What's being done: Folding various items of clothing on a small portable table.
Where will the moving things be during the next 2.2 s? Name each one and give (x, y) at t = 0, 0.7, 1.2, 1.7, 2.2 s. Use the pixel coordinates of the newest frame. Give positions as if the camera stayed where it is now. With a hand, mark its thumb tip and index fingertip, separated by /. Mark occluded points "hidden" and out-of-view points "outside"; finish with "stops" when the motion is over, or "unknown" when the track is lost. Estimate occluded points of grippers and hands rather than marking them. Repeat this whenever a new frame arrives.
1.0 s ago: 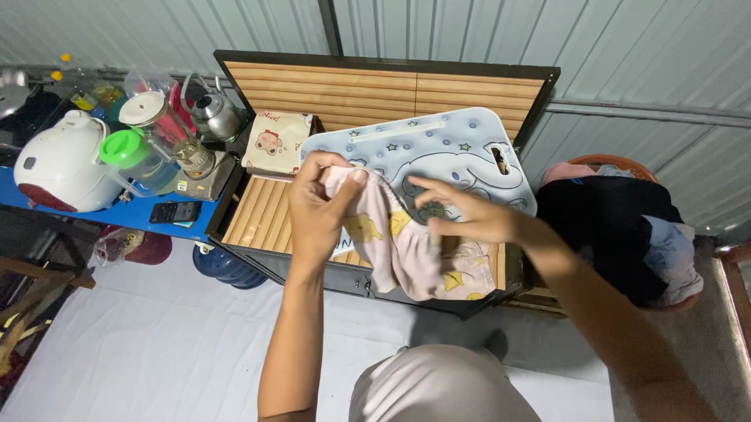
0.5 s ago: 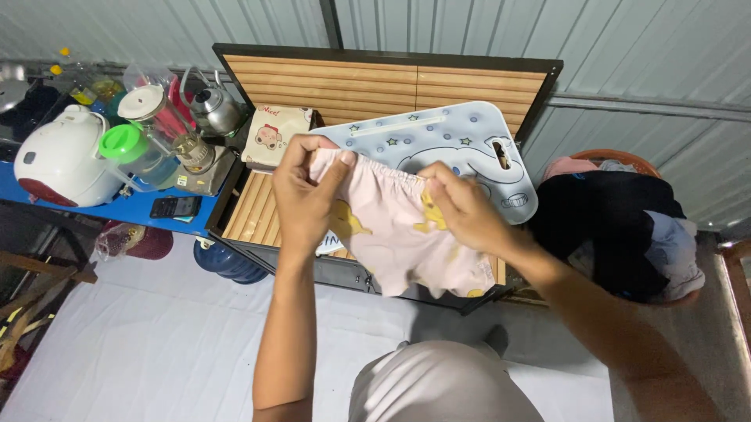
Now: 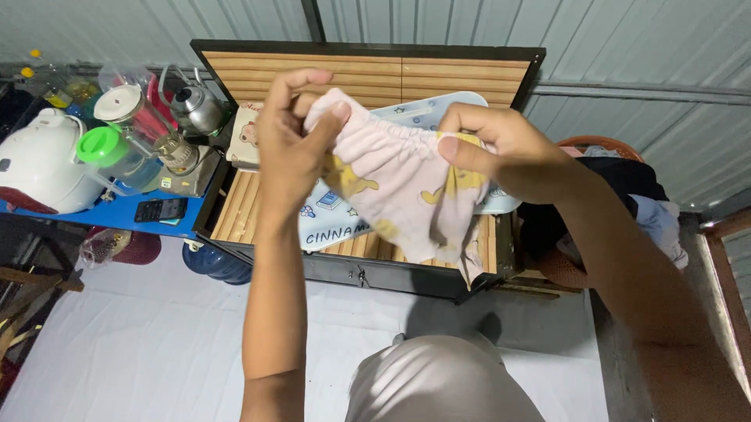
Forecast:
pink pants with yellow bear print: (402, 188) (455, 149) (453, 150) (389, 171) (398, 153)
left hand: (343, 114)/(328, 77) (411, 243)/(399, 243) (358, 214)/(364, 211) (262, 192)/(269, 185) (274, 204)/(276, 191)
right hand: (446, 153)/(453, 162) (489, 37)/(474, 60) outside/(513, 10) (508, 52)/(511, 62) (487, 28)/(484, 6)

